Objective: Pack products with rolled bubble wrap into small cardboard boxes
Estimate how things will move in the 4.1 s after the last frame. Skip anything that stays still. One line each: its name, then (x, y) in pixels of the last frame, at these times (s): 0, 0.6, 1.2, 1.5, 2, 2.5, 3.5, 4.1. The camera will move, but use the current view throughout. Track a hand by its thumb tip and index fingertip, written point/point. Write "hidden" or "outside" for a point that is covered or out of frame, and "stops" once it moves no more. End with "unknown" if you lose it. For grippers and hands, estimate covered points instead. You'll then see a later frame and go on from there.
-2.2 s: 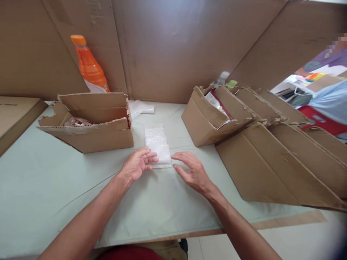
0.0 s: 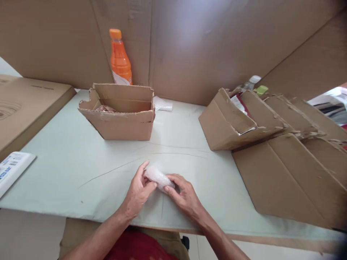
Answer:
small open cardboard box with red packets: (120, 113) (120, 113) (120, 109) (119, 110) (139, 122) (167, 158) (271, 184) (271, 184)
bubble wrap strip: (158, 178) (178, 157) (132, 114) (291, 191) stops
left hand: (157, 180)/(150, 162) (114, 128)/(112, 107) (110, 128)/(119, 123) (95, 133)/(77, 113) (114, 136)/(109, 124) (132, 167)/(128, 158) (176, 211)/(184, 200) (133, 161)/(136, 153)
right hand: (166, 187)/(163, 180) (177, 155)/(176, 154) (130, 110)/(131, 112) (163, 95)/(160, 94) (158, 144)/(160, 140) (191, 205)/(208, 159) (234, 224)/(261, 220) (221, 229)/(226, 212)

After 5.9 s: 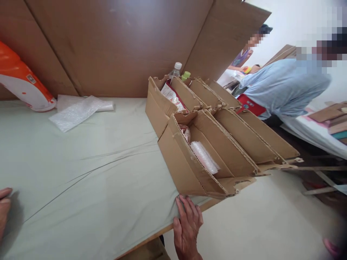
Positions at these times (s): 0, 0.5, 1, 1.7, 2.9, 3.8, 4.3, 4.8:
bubble wrap strip: (204, 157) (204, 157) (198, 148) (130, 173) (131, 178) (122, 177) (120, 180) (134, 181)
right hand: (178, 217)/(178, 198) (194, 219)/(191, 206) (203, 151)/(196, 145) (227, 120)/(222, 115) (216, 112)/(215, 111) unknown

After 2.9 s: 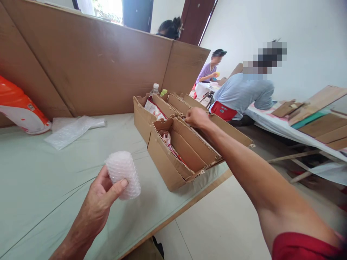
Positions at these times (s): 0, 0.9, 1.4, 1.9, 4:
bubble wrap strip: (124, 175) (116, 177) (115, 180) (126, 178) hidden
left hand: (127, 176)/(124, 161) (118, 177)/(115, 160) (118, 179)/(115, 161) (129, 180)/(129, 164) unknown

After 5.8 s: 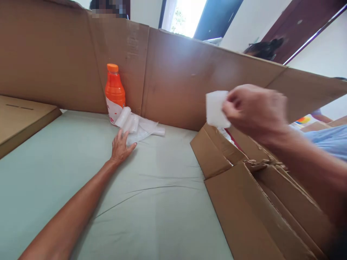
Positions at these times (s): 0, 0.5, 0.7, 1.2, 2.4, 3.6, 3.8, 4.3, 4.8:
small open cardboard box with red packets: (258, 213) (258, 213) (258, 213) (258, 213) (258, 213) (258, 213) (252, 205) (180, 233) (167, 241)
rolled bubble wrap piece: (217, 109) (146, 133) stops
left hand: (134, 141)/(129, 129) (131, 142)/(129, 131) (133, 144)/(134, 136) (132, 143)/(132, 139) (128, 139)/(121, 124) (123, 139)/(121, 131) (128, 145)/(127, 137) (112, 211)/(113, 185) outside/(110, 233)
right hand: (224, 102)/(225, 102) (205, 109)/(200, 109) (231, 132)/(228, 130) unknown

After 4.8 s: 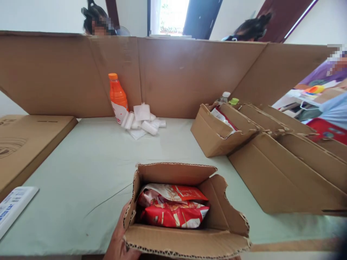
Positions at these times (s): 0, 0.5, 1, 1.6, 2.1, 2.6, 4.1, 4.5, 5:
small open cardboard box with red packets: (179, 209) (125, 161) (127, 162) (130, 163) (121, 158) (125, 149) (120, 145) stops
bubble wrap strip: (128, 121) (128, 121) (127, 118) (165, 120) (171, 191) (169, 194) (169, 190) (166, 187) (164, 190)
left hand: (139, 234)/(132, 200) (105, 169)/(98, 160) unknown

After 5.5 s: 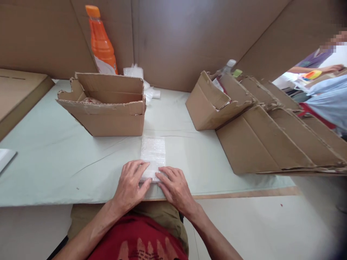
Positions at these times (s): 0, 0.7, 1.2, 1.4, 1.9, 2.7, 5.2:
small open cardboard box with red packets: (107, 106) (107, 106) (107, 106) (107, 106) (107, 106) (112, 103) outside
bubble wrap strip: (152, 160) (148, 172) (146, 175) (150, 157) (116, 93) (120, 101) hidden
left hand: (146, 177)/(150, 165) (141, 179)/(140, 165) (146, 178)/(146, 171) (133, 166)/(135, 155) (119, 138)/(122, 134) (92, 126)/(80, 106) (52, 98)/(19, 85)
right hand: (161, 183)/(155, 176) (154, 178)/(151, 171) (153, 178)/(153, 176) (160, 159)/(160, 157) (128, 91)/(129, 93) (149, 126)/(149, 115) (115, 121)/(110, 116)

